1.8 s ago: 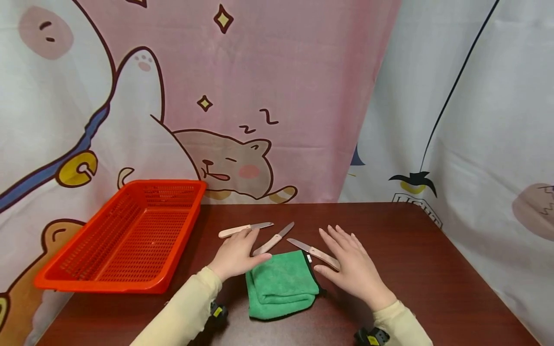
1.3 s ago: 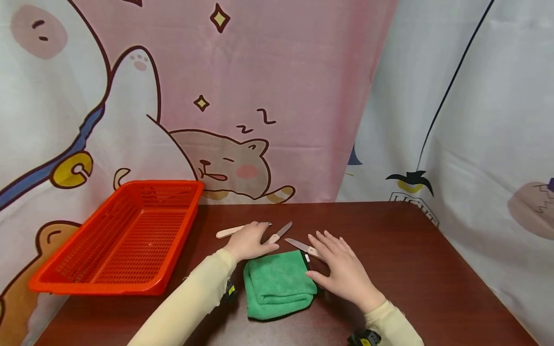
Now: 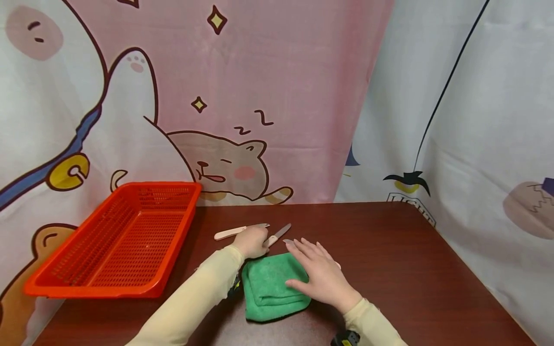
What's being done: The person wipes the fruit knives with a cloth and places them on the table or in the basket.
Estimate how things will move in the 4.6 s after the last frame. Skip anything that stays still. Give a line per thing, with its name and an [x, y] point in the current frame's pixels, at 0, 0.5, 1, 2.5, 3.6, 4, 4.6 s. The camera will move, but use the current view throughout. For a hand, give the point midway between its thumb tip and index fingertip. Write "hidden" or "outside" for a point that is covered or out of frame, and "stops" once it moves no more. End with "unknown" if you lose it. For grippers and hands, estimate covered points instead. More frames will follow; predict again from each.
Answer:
fruit knife with cream handle: [272, 240] [272, 241] [270, 239] [263, 237] [262, 236] stops
green cloth: [276, 286] [276, 286] [276, 286] [271, 287] [268, 282] [268, 281] [276, 261]
left hand: [272, 248] [270, 249] [270, 248] [265, 240] [261, 243] [262, 242] [266, 239]

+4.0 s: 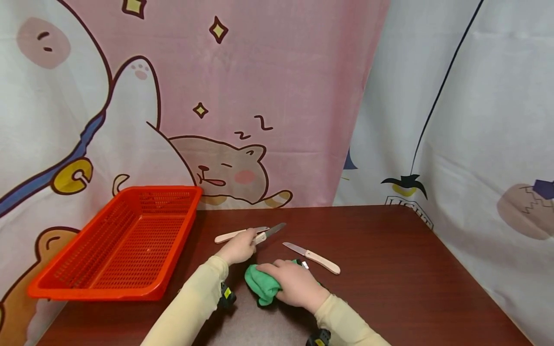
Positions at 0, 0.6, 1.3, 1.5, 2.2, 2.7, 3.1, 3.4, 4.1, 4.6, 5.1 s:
green cloth: [267, 283] [276, 262] [292, 237] [293, 237] [285, 240] [284, 243] [286, 241] [290, 238] [303, 229] [313, 222] [286, 238]
left hand: [262, 244] [266, 242] [266, 236] [267, 236] [270, 237] [273, 239] [276, 241] [277, 241] [276, 243] [276, 242] [274, 237]
right hand: [272, 281] [283, 260] [301, 238] [301, 236] [292, 240] [292, 242] [295, 241] [298, 238] [314, 228] [323, 222] [297, 236]

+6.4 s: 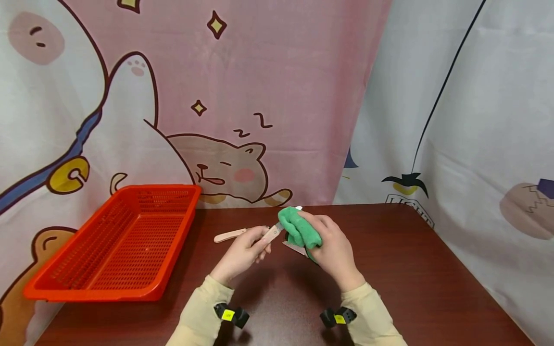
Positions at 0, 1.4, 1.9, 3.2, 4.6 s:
green cloth: [299, 230] [294, 230] [287, 236] [319, 217] [293, 231]
left hand: [279, 243] [271, 235] [274, 236] [272, 235] [265, 222]
right hand: [311, 228] [306, 230] [297, 234] [329, 218] [304, 230]

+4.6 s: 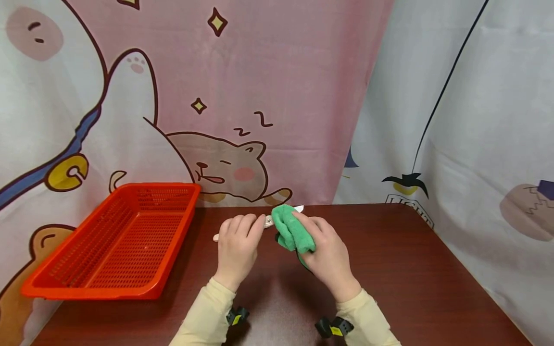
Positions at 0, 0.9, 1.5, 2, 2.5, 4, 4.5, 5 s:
green cloth: [293, 231] [324, 216] [327, 213] [293, 230] [287, 235] [327, 213] [305, 224] [289, 235]
right hand: [304, 230] [335, 216] [338, 213] [307, 230] [299, 236] [338, 214] [319, 225] [302, 236]

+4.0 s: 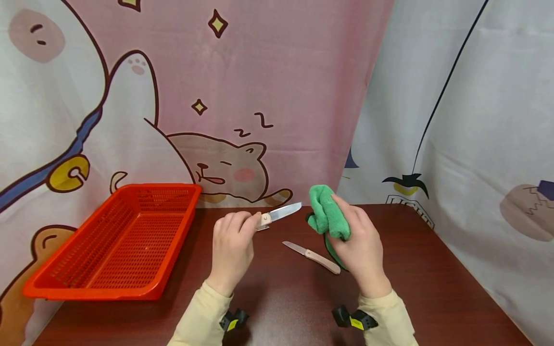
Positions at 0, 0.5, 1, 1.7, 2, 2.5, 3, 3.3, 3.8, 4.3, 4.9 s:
fruit knife with cream handle: [267, 218] [268, 220] [267, 222] [270, 221] [270, 220] [267, 220] [260, 221] [247, 214] [224, 197] [197, 192] [160, 190]
green cloth: [327, 213] [306, 224] [289, 235] [303, 225] [317, 219] [328, 215] [330, 216] [328, 218] [327, 219] [330, 220] [333, 223]
left hand: [262, 219] [265, 220] [267, 222] [269, 222] [268, 222] [266, 222] [257, 225] [245, 220] [223, 204] [196, 198] [159, 196]
right hand: [339, 214] [319, 225] [303, 236] [315, 227] [328, 220] [339, 215] [341, 217] [339, 219] [338, 220] [341, 219] [344, 223]

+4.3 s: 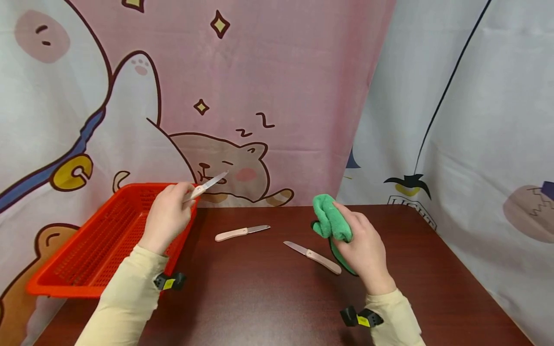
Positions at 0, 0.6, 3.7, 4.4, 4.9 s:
fruit knife with cream handle: [198, 191] [162, 189] [125, 244] stops
left hand: [197, 198] [161, 196] [141, 227] [174, 197] [206, 194]

